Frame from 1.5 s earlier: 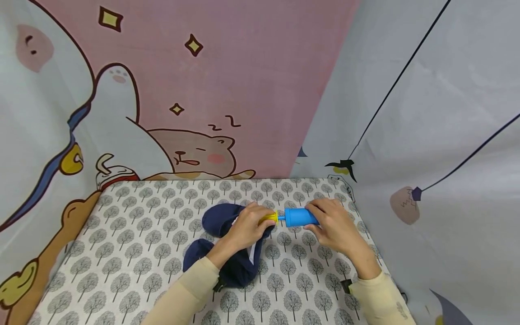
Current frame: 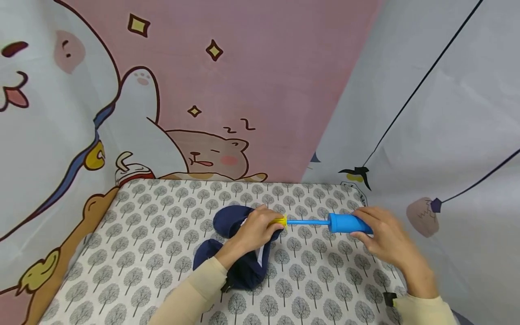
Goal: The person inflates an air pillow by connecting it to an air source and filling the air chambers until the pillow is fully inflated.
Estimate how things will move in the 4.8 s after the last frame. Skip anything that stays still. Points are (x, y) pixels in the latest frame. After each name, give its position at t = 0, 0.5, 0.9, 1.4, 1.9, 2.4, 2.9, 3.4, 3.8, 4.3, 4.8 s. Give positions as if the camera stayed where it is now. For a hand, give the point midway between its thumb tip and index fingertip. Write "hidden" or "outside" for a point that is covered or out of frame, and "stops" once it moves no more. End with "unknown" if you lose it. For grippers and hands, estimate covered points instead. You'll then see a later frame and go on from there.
blue hand pump with yellow nozzle: (340, 223) (321, 225) (308, 225) (324, 225) (346, 224) (330, 227) (312, 226) (310, 226) (329, 225) (339, 223) (319, 224)
right hand: (356, 224) (335, 226) (322, 226) (338, 226) (361, 225) (346, 228) (327, 228) (325, 228) (343, 225) (354, 224) (333, 226)

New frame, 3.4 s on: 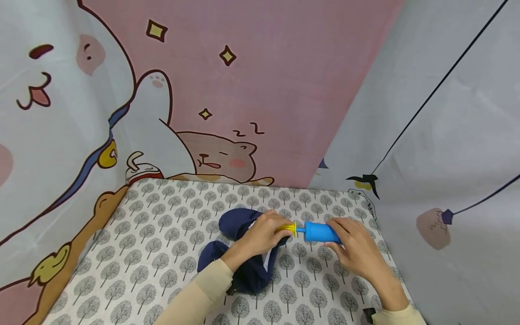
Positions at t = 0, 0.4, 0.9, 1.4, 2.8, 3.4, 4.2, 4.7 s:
blue hand pump with yellow nozzle: (316, 232) (336, 232) (346, 230) (325, 231) (334, 232) (333, 229) (309, 231) (327, 234)
right hand: (331, 234) (351, 232) (361, 232) (340, 233) (351, 233) (351, 232) (324, 233) (343, 234)

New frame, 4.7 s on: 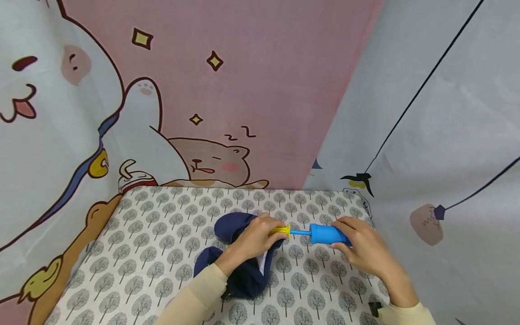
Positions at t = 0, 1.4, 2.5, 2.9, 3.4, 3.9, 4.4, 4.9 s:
blue hand pump with yellow nozzle: (322, 235) (312, 230) (325, 229) (337, 228) (317, 230) (304, 230) (319, 229) (340, 232)
right hand: (338, 234) (326, 230) (342, 230) (350, 227) (332, 230) (318, 230) (334, 229) (356, 232)

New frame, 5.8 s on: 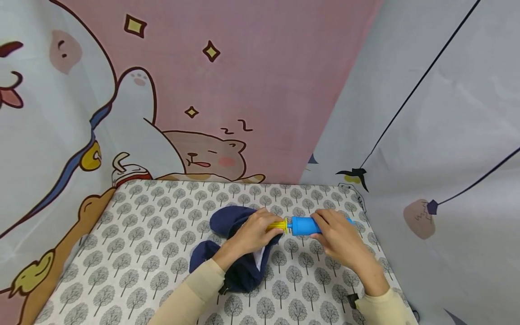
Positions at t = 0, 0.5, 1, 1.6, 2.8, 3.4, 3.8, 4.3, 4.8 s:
blue hand pump with yellow nozzle: (303, 226) (318, 226) (339, 223) (324, 225) (312, 223) (337, 221) (332, 222) (313, 221) (299, 223)
right hand: (317, 226) (332, 225) (355, 224) (339, 225) (325, 222) (353, 222) (346, 221) (328, 221) (313, 223)

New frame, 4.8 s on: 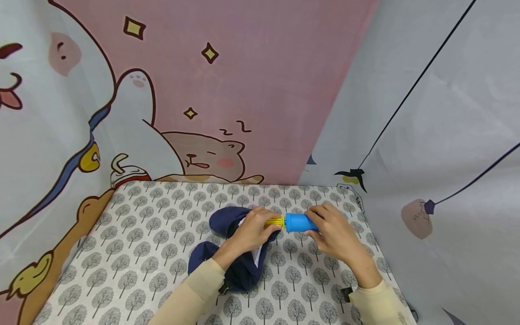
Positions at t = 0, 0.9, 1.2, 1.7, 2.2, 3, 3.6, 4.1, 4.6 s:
blue hand pump with yellow nozzle: (297, 223) (329, 225) (333, 227) (315, 226) (299, 225) (321, 225) (329, 227) (312, 224) (297, 224)
right hand: (311, 224) (346, 225) (349, 228) (329, 226) (313, 226) (336, 226) (344, 228) (324, 225) (310, 226)

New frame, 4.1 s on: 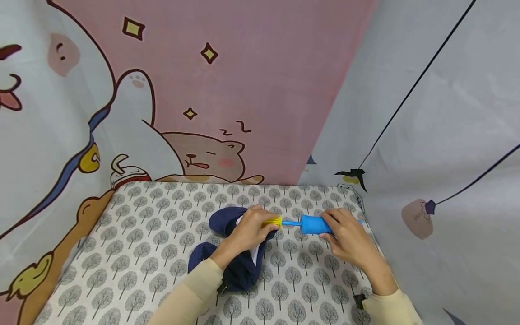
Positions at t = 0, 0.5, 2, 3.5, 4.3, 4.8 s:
blue hand pump with yellow nozzle: (312, 225) (297, 225) (329, 226) (314, 227) (331, 225) (311, 223)
right hand: (324, 225) (311, 226) (344, 227) (328, 227) (347, 226) (325, 223)

